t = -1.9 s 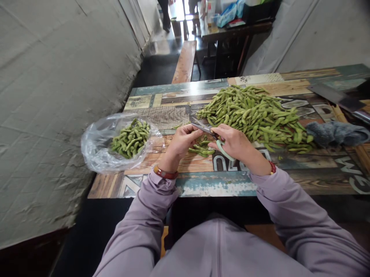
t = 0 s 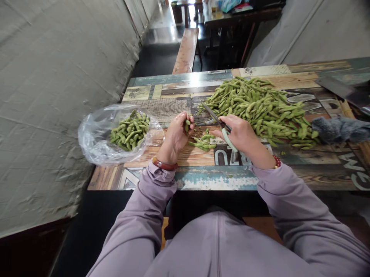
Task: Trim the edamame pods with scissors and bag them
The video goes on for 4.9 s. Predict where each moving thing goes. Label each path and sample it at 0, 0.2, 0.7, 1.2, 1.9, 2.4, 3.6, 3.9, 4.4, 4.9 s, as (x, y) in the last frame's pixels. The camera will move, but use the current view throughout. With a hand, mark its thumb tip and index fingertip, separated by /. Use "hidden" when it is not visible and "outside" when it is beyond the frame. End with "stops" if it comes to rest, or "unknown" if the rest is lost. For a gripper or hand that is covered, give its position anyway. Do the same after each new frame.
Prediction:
green edamame pod: hidden hidden (205, 137) (192, 123) (190, 122) (192, 123) (189, 119) (190, 116) (194, 124) (196, 120)
left hand: (190, 109)/(187, 119) (200, 116)/(196, 120) (209, 137)/(208, 138) (198, 123)/(197, 126) (199, 124)/(195, 124) (205, 123)/(204, 126) (199, 118)/(194, 119) (195, 116)/(188, 118) (205, 122)/(198, 123) (203, 119)/(200, 120)
right hand: (214, 131)/(214, 122) (215, 128)/(217, 119) (214, 129)/(216, 120) (214, 129)/(216, 119) (214, 130)/(215, 120) (211, 139)/(211, 124) (214, 132)/(214, 122) (213, 134)/(214, 121) stops

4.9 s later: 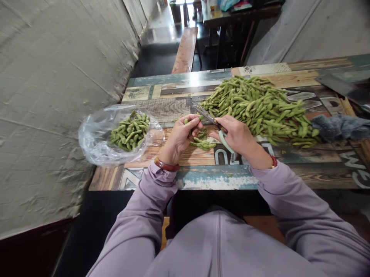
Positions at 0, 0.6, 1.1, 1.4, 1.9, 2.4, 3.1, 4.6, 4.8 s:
green edamame pod: (195, 119) (190, 125) hidden hidden hidden hidden hidden hidden hidden
green edamame pod: hidden hidden (197, 130) (185, 119) (190, 122) (190, 122) (188, 120) (192, 129) hidden
left hand: (203, 119)/(199, 120) (203, 127)/(201, 129) (199, 134)/(200, 134) (199, 121)/(194, 121) (206, 124)/(200, 126) (207, 124)/(200, 126) (199, 119)/(192, 119) (204, 136)/(202, 136) (202, 141)/(203, 142)

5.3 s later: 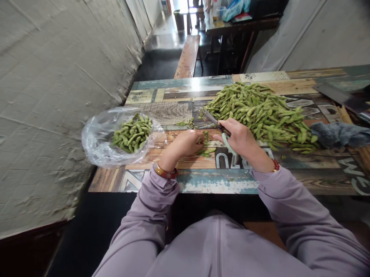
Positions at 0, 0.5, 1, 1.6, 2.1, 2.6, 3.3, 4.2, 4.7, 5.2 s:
scissors with mint green handles: (221, 127) (218, 127) (216, 131) (215, 133) (218, 131) (217, 128) (218, 129) (218, 128) (212, 132) (219, 131)
green edamame pod: (199, 142) (191, 126) (195, 129) (193, 130) (192, 128) (186, 122) (189, 123) (190, 122) (187, 124) (185, 135)
left hand: (201, 145)/(203, 145) (204, 126)/(200, 127) (208, 131)/(208, 132) (208, 132)/(207, 132) (205, 132)/(197, 130) (198, 121)/(192, 124) (204, 123)/(198, 127) (203, 121)/(201, 123) (197, 121)/(195, 113) (188, 126)/(186, 121)
right hand: (214, 135)/(215, 125) (212, 137)/(214, 126) (210, 145)/(210, 128) (212, 144)/(211, 134) (214, 140)/(213, 131) (213, 140)/(213, 129) (211, 141)/(212, 127) (211, 140)/(213, 130) (210, 138)/(210, 130) (215, 135)/(216, 125)

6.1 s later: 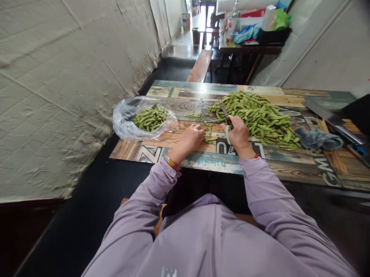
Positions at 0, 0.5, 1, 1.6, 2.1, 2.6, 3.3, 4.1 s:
scissors with mint green handles: (228, 122) (224, 127) (220, 132) (217, 123) (216, 123) (217, 127) (219, 121) (216, 125)
left hand: (202, 137)/(203, 140) (200, 139)/(201, 137) (198, 135)/(197, 135) (210, 115)/(208, 118) (211, 117)/(209, 121) (211, 122)/(209, 125) (202, 112)/(196, 114) (210, 119)/(209, 120)

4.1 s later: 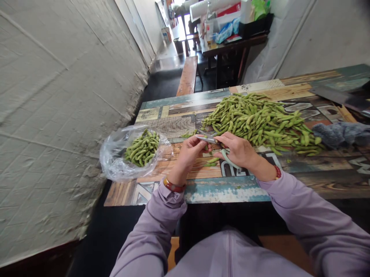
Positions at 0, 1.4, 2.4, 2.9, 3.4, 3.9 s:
scissors with mint green handles: (217, 143) (221, 140) (222, 136) (221, 139) (219, 141) (217, 142)
green edamame pod: (213, 161) (213, 161) (199, 142) (205, 142) (199, 139) (198, 140)
left hand: (209, 141)/(209, 142) (206, 146)/(208, 144) (210, 143)/(207, 145) (208, 141)/(207, 137) (206, 140)/(202, 139) (205, 138)/(203, 137)
right hand: (216, 154)/(213, 140) (217, 149)/(217, 140) (220, 145)/(218, 136) (219, 148)/(217, 137) (218, 149)/(214, 139) (217, 151)/(214, 140)

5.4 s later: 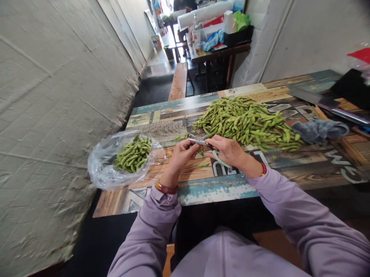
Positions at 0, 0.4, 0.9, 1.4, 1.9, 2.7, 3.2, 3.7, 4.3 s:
green edamame pod: (193, 144) (189, 140) (190, 140) (189, 137) (194, 139) (185, 141) (189, 142) (190, 143) (190, 145)
left hand: (201, 145)/(200, 148) (195, 141)/(193, 140) (194, 141)/(191, 141) (191, 140)/(188, 138) (196, 141)/(193, 141) (185, 132)/(184, 139) (189, 134)/(187, 140) (199, 141)/(196, 144) (199, 143)/(196, 144)

